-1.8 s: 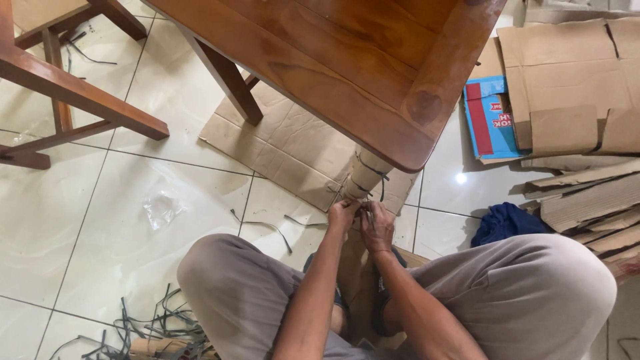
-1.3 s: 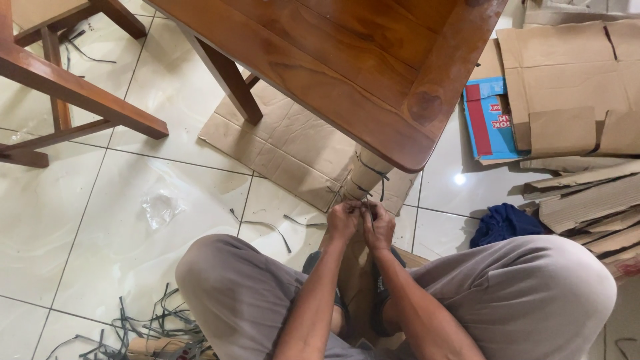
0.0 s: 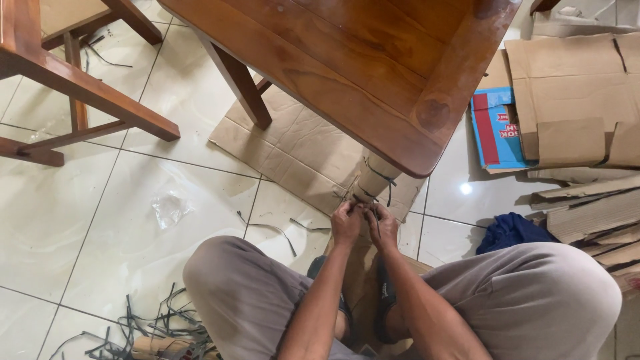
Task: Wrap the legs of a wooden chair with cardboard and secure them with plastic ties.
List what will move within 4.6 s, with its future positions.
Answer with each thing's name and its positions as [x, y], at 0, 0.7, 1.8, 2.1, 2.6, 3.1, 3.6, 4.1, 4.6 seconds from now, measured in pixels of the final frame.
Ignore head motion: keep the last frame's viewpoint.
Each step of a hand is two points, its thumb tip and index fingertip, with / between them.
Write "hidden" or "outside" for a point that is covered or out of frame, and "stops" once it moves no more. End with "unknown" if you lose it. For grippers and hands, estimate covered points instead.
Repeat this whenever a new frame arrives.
right hand: [364, 210]/[364, 209] [365, 211]/[364, 210] [365, 208]/[365, 211] [367, 208]/[370, 209] [366, 211]/[364, 207] [365, 211]/[364, 208] [366, 210]/[366, 211] [376, 217]/[374, 219] [381, 221]/[382, 223]

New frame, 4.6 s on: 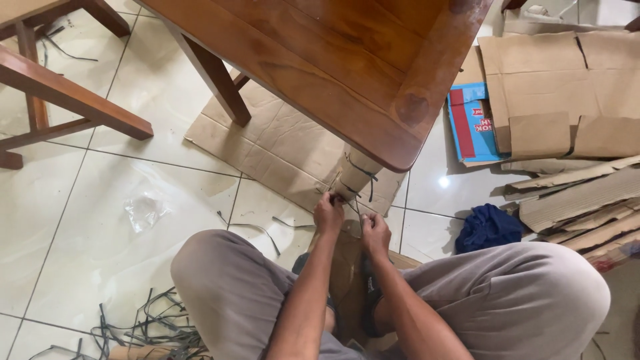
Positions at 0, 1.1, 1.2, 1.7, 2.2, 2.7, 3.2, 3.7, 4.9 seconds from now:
glossy wooden chair: [342, 52] [342, 14] [341, 15] [340, 7] [340, 6] outside outside outside outside
flat cardboard mat: [288, 144] [288, 144] [288, 144] [288, 144] [306, 145] [303, 142] [323, 115] [342, 115] [346, 144]
left hand: [336, 199]/[337, 198] [230, 75]/[236, 76] [210, 63]/[225, 65] [225, 28]/[190, 32] outside/[137, 1] [174, 4]/outside [209, 26]/[158, 25] [233, 50]/[220, 38] [325, 136]/[276, 119]
right hand: [365, 217]/[365, 218] [415, 139]/[450, 109] [418, 137]/[454, 108] [408, 144]/[451, 106] [401, 144]/[448, 107] [414, 129]/[447, 81] [501, 27]/outside outside/[521, 6] [482, 28]/outside

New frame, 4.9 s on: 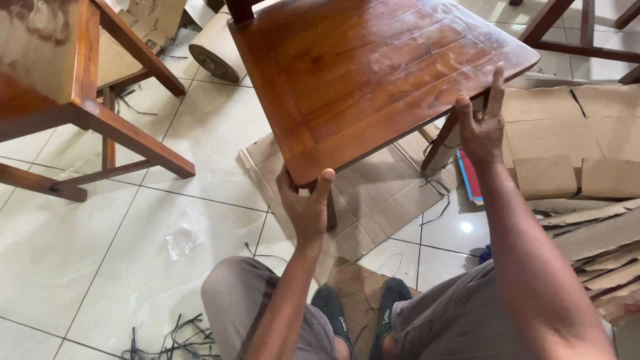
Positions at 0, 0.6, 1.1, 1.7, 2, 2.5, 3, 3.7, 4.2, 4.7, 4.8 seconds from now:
flat cardboard mat: [355, 185] [356, 191] [350, 194] [345, 188] [348, 197] [353, 188] stops
dark blue cloth: [486, 254] [486, 254] [486, 254] [486, 254] [486, 254] [486, 254] [486, 254] [529, 280] [496, 294] [483, 285] [483, 285]
corrugated cardboard strip: [595, 234] [595, 234] [595, 234] [595, 234] [595, 234] [595, 234] [595, 234] [595, 234] [595, 234] [616, 229] [618, 232]
left hand: [337, 173]/[298, 160] [356, 192]/[338, 166] [333, 163]/[347, 160] [371, 164]/[371, 156] [398, 188]/[397, 174] [393, 231]/[400, 232] [454, 261]/[452, 265] [457, 286]/[455, 282] [458, 290]/[455, 288] [466, 312]/[469, 300] [463, 311]/[468, 301]
right hand: [462, 94]/[504, 63] [470, 86]/[464, 93] [387, 125]/[436, 109] [418, 111]/[456, 86] [451, 123]/[472, 96] [464, 186]/[453, 186] [483, 259]/[479, 259] [510, 280]/[524, 255] [496, 303]/[486, 280] [562, 265]/[579, 257] [569, 268]/[580, 262]

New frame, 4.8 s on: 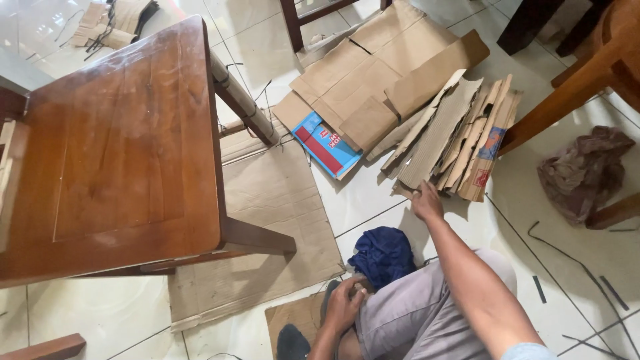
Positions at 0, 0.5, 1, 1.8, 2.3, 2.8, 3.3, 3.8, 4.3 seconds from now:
corrugated cardboard strip: [438, 133] [409, 151] [324, 222] [245, 252] [240, 247] [249, 242] [246, 248] [242, 254] [242, 257]
left hand: [361, 293]/[363, 280] [343, 269]/[343, 258] [320, 257]/[277, 230] [229, 254]/[216, 254] [215, 249]/[202, 246] [263, 230]/[240, 218] [262, 241]/[237, 225] [256, 249]/[230, 231] [246, 262]/[204, 247]
right hand: [417, 191]/[423, 179] [396, 205]/[389, 196] [317, 249]/[315, 246] [236, 228]/[230, 208] [241, 249]/[242, 218] [248, 244]/[248, 227] [249, 258]/[251, 244] [245, 267]/[247, 250] [248, 271]/[246, 239]

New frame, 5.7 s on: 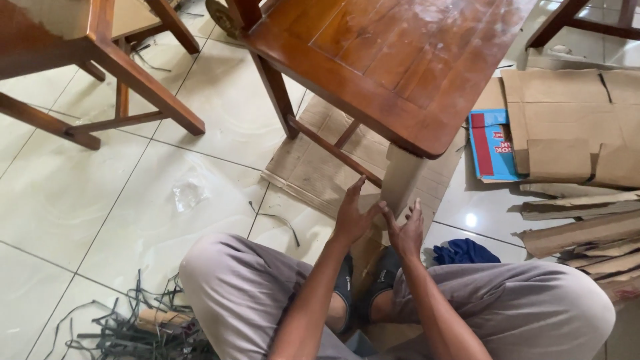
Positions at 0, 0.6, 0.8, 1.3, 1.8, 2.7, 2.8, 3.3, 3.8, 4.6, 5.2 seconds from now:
corrugated cardboard strip: [398, 185] [399, 183] [399, 183] [399, 183] [399, 183] [399, 183] [399, 183] [399, 183] [399, 183] [395, 172] [397, 172]
black plastic tie: hidden [255, 255] [255, 255] [255, 255] [237, 270] [228, 248] [225, 235] [283, 234] [334, 214] [408, 195] [412, 194]
left hand: [387, 202]/[364, 175] [306, 244]/[294, 233] [289, 241]/[287, 231] [261, 245]/[263, 241] [240, 288]/[233, 286] [217, 270]/[213, 269] [223, 263]/[221, 262] [280, 260]/[279, 258] [328, 256]/[329, 250] [403, 177]/[384, 154] [424, 173]/[407, 148]
right hand: [383, 209]/[419, 200] [340, 258]/[349, 254] [341, 254]/[347, 251] [317, 247]/[318, 245] [288, 265]/[292, 261] [287, 264]/[288, 260] [282, 261]/[281, 257] [274, 227]/[270, 226] [327, 203]/[320, 200] [402, 177]/[412, 162] [423, 177]/[410, 166]

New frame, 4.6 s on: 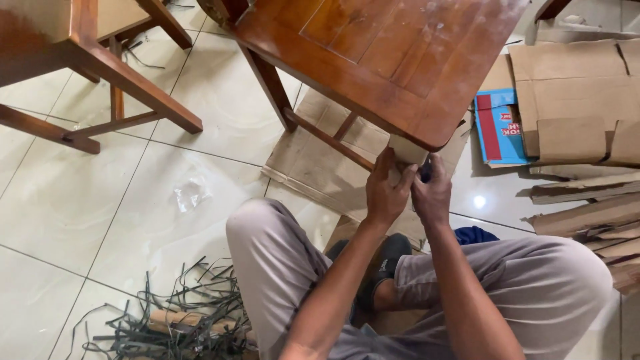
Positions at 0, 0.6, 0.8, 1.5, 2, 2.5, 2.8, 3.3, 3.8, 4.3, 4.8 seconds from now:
black plastic tie: [420, 185] [425, 184] [425, 191] [418, 189] [401, 161] [394, 156] [394, 158] [408, 165] stops
left hand: [416, 168]/[394, 145] [437, 163]/[418, 137] [438, 163]/[418, 137] [388, 147]/[399, 127] [391, 128]/[399, 130] [386, 148]/[391, 153] [385, 160]/[389, 164] [393, 171]/[398, 168] [408, 178]/[410, 180] [413, 178]/[415, 185] [410, 186]/[412, 188]
right hand: [414, 167]/[423, 152] [436, 167]/[421, 156] [438, 155]/[432, 152] [399, 160]/[428, 167] [401, 162]/[424, 168] [402, 159]/[429, 161] [402, 159]/[427, 165] [432, 170]/[432, 160] [429, 170]/[425, 168] [416, 174]/[413, 173] [409, 177]/[413, 175]

